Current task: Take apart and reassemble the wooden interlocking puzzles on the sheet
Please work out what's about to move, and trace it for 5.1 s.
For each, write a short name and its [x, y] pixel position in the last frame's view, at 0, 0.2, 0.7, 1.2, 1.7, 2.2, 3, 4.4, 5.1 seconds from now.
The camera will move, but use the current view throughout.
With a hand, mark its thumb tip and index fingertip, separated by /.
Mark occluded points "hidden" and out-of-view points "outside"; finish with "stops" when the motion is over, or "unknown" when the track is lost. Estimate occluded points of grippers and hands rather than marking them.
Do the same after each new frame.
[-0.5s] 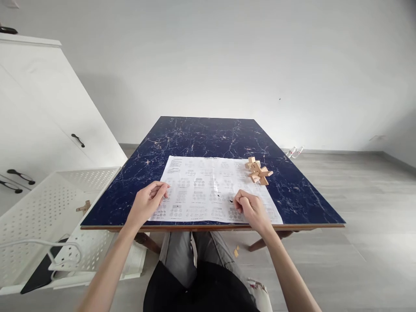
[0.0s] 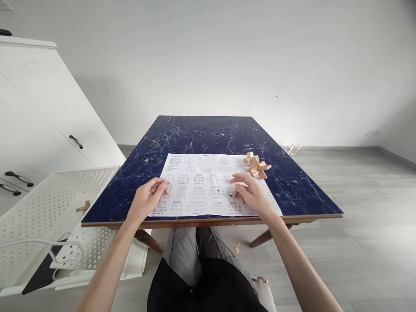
light wooden notched block marked 1: [251, 160] [251, 160] hidden hidden hidden [198, 191] [204, 184] [203, 167] [202, 163]
light wooden notched block marked 2: [250, 156] [250, 156] [250, 156] [250, 156] [232, 168] [199, 189] [204, 179] [203, 162] [204, 161]
light wooden notched block marked 3: [252, 163] hidden hidden hidden hidden [199, 197] [202, 189] [202, 172] [199, 162]
left hand: [170, 181]/[169, 188] [170, 182]/[169, 188] [170, 183]/[169, 189] [170, 183]/[169, 189] [169, 184]/[169, 190] [183, 189]/[182, 181] [211, 193]/[203, 169] [208, 170]/[205, 158] [205, 165]/[206, 155]
right hand: [236, 186]/[231, 179] [238, 178]/[238, 164] [244, 176]/[249, 159] [233, 167]/[234, 157] [232, 166]/[236, 159] [211, 191]/[213, 194] [210, 189]/[211, 190] [207, 166]/[204, 168] [206, 167]/[210, 170]

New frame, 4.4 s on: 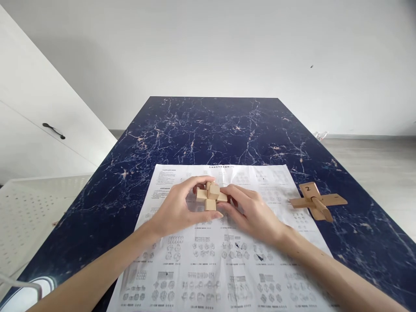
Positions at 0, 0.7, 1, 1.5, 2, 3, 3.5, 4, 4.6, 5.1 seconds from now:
light wooden notched block marked 1: [212, 196] [212, 194] [214, 195] [219, 212] [215, 209] [222, 244] [217, 251] [215, 249] [205, 195] [205, 194]
light wooden notched block marked 2: [213, 191] [216, 195] [215, 195] [211, 199] [211, 196] [215, 217] [210, 225] [208, 222] [198, 186] [213, 187]
light wooden notched block marked 3: [211, 203] [207, 188] [207, 199] [225, 196] [219, 198] [229, 221] [224, 227] [222, 224] [228, 176] [219, 202]
left hand: [222, 214]/[216, 181] [219, 212]/[219, 181] [218, 218]/[220, 180] [226, 228]/[224, 179] [226, 221]/[221, 188] [218, 239]/[222, 267] [220, 241]/[215, 284] [215, 241]/[215, 272] [200, 175]/[213, 190] [215, 192]/[215, 203]
right hand: [220, 201]/[215, 201] [220, 207]/[227, 213] [221, 208]/[225, 206] [221, 210]/[222, 206] [225, 203]/[226, 201] [229, 230]/[225, 228] [231, 237]/[218, 231] [225, 234]/[218, 229] [232, 186]/[235, 190] [222, 199]/[221, 201]

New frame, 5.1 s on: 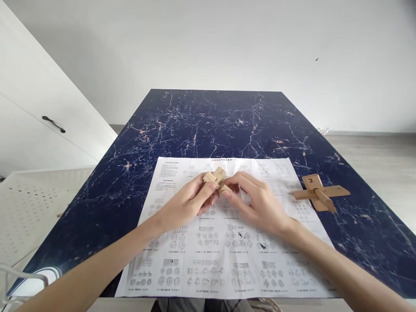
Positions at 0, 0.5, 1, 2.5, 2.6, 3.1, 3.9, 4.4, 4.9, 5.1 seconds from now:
light wooden notched block marked 1: [211, 180] [213, 186] [199, 178] hidden hidden [155, 170] stops
light wooden notched block marked 2: [218, 175] [222, 180] [158, 164] stops
light wooden notched block marked 3: [224, 189] [226, 193] [231, 163] hidden hidden [160, 158] stops
brown slotted wooden slat marked 1: [321, 192] [321, 192] [321, 192] [321, 192] [321, 192] [317, 191] [227, 183] [218, 182] [221, 189] [216, 189]
brown slotted wooden slat marked 2: [317, 192] [317, 192] [317, 192] [317, 192] [317, 192] [317, 190] [226, 190] [217, 190] [207, 176] [192, 162]
brown slotted wooden slat marked 3: [324, 199] [324, 199] [324, 199] [324, 199] [324, 199] [324, 199] [224, 176] [216, 175] [215, 196] [210, 188]
left hand: [219, 181]/[219, 193] [219, 191]/[231, 213] [208, 180]/[203, 165] [175, 161]/[171, 162] [176, 160]/[171, 158] [198, 174]/[200, 171] [228, 213]/[219, 167] [224, 207]/[222, 172] [215, 191]/[216, 160] [204, 170]/[197, 146]
right hand: [226, 189]/[224, 191] [224, 195]/[224, 201] [237, 172]/[242, 179] [226, 192]/[221, 194] [230, 195]/[224, 194] [322, 196]/[331, 188] [236, 185]/[237, 192] [225, 183]/[225, 189] [224, 190]/[220, 193] [224, 188]/[223, 194]

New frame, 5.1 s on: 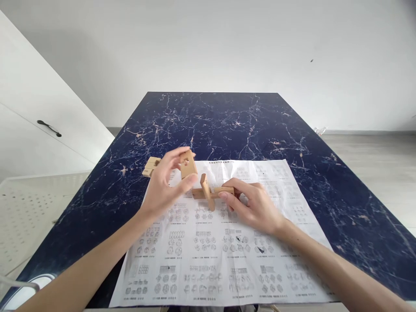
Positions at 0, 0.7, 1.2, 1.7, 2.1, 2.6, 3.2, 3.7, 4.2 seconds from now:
brown slotted wooden slat marked 1: [213, 192] [226, 178] [228, 178] [216, 194] [219, 190] [226, 181] [239, 165] [230, 183] [210, 181]
brown slotted wooden slat marked 2: [188, 166] [186, 174] [181, 172] [179, 164] stops
brown slotted wooden slat marked 3: [207, 192] [221, 178] [222, 178] [211, 194] [210, 192] [210, 184] [196, 176] [195, 178] [192, 184]
left hand: [200, 175]/[193, 150] [196, 186]/[190, 163] [191, 177]/[192, 162] [227, 222]/[217, 165] [221, 213]/[214, 174] [220, 208]/[214, 169] [207, 195]/[198, 160] [206, 195]/[202, 163] [214, 203]/[216, 167]
right hand: [221, 192]/[221, 197] [232, 173]/[235, 186] [233, 173]/[235, 184] [224, 185]/[224, 196] [229, 181]/[233, 194] [233, 172]/[238, 186] [250, 158]/[257, 175] [232, 172]/[235, 183] [228, 183]/[222, 172]

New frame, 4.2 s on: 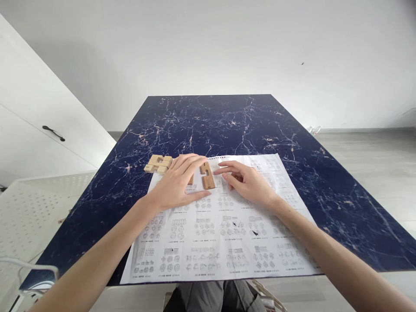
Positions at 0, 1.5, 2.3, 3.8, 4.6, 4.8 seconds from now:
brown slotted wooden slat marked 1: [207, 175] [188, 174] stops
brown slotted wooden slat marked 3: [191, 179] [180, 174] stops
left hand: [211, 193]/[212, 161] [169, 204]/[154, 178] [148, 215]/[138, 194] [167, 180]/[158, 157] [173, 168]/[171, 158] [172, 168]/[170, 158]
right hand: [223, 175]/[218, 167] [261, 220]/[255, 220] [268, 226]/[260, 220] [268, 225]/[259, 217] [271, 226]/[260, 217] [274, 228]/[262, 217]

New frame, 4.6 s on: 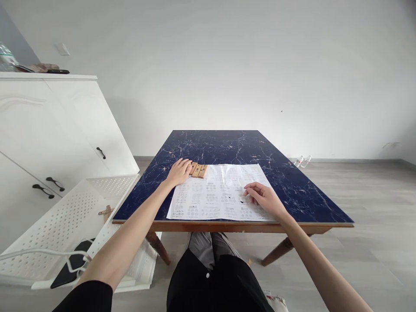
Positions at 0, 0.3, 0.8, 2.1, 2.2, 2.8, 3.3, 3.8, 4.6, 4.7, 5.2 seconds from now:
light wooden notched block marked 1: [181, 168] [181, 168] [181, 168] [181, 168] [181, 168] [181, 168] [209, 203] [196, 197] [208, 192] [212, 191] [222, 196]
light wooden notched block marked 2: hidden hidden hidden [225, 204] [225, 205] [220, 202] [220, 202] [218, 202] [232, 188] [231, 191] [219, 203]
right hand: [246, 187]/[244, 191] [247, 187]/[245, 191] [248, 187]/[246, 190] [236, 191]/[233, 193] [236, 194]/[234, 196] [234, 201]/[232, 199] [231, 203]/[228, 198] [229, 202]/[227, 198] [241, 195]/[234, 198] [240, 197]/[231, 197] [230, 206]/[221, 205]

